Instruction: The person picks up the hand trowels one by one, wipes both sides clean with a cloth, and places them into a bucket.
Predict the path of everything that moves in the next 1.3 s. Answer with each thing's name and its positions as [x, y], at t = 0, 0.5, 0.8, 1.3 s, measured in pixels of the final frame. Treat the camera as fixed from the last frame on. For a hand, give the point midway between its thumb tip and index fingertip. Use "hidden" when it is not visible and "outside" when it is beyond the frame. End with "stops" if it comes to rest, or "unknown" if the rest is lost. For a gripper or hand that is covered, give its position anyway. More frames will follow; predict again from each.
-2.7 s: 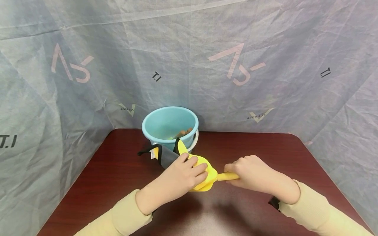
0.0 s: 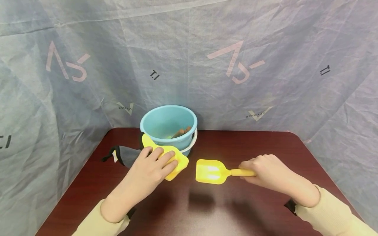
yellow and gray cloth: [151, 157] [168, 148] [178, 148] [187, 155]
left hand: [168, 161] [188, 152] [199, 155] [209, 164]

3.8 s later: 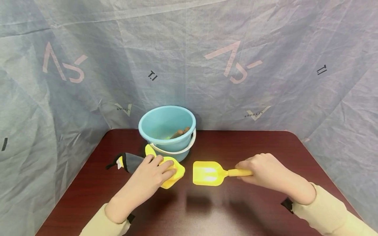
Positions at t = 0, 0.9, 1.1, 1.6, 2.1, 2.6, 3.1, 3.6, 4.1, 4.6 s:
yellow and gray cloth: [151, 166] [149, 150] [154, 146] [173, 145] [185, 151] [189, 155] [186, 158] [180, 161] [172, 162] [160, 162]
left hand: [168, 171] [169, 153] [174, 150] [192, 150] [206, 160] [209, 167] [207, 170] [200, 172] [192, 172] [178, 169]

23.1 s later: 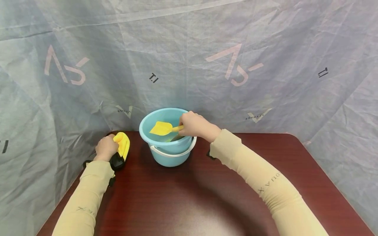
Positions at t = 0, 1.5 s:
yellow plastic trowel: [172, 129] [166, 140]
yellow and gray cloth: [117, 150] [112, 161]
left hand: [115, 140] [124, 148]
right hand: [182, 133] [169, 137]

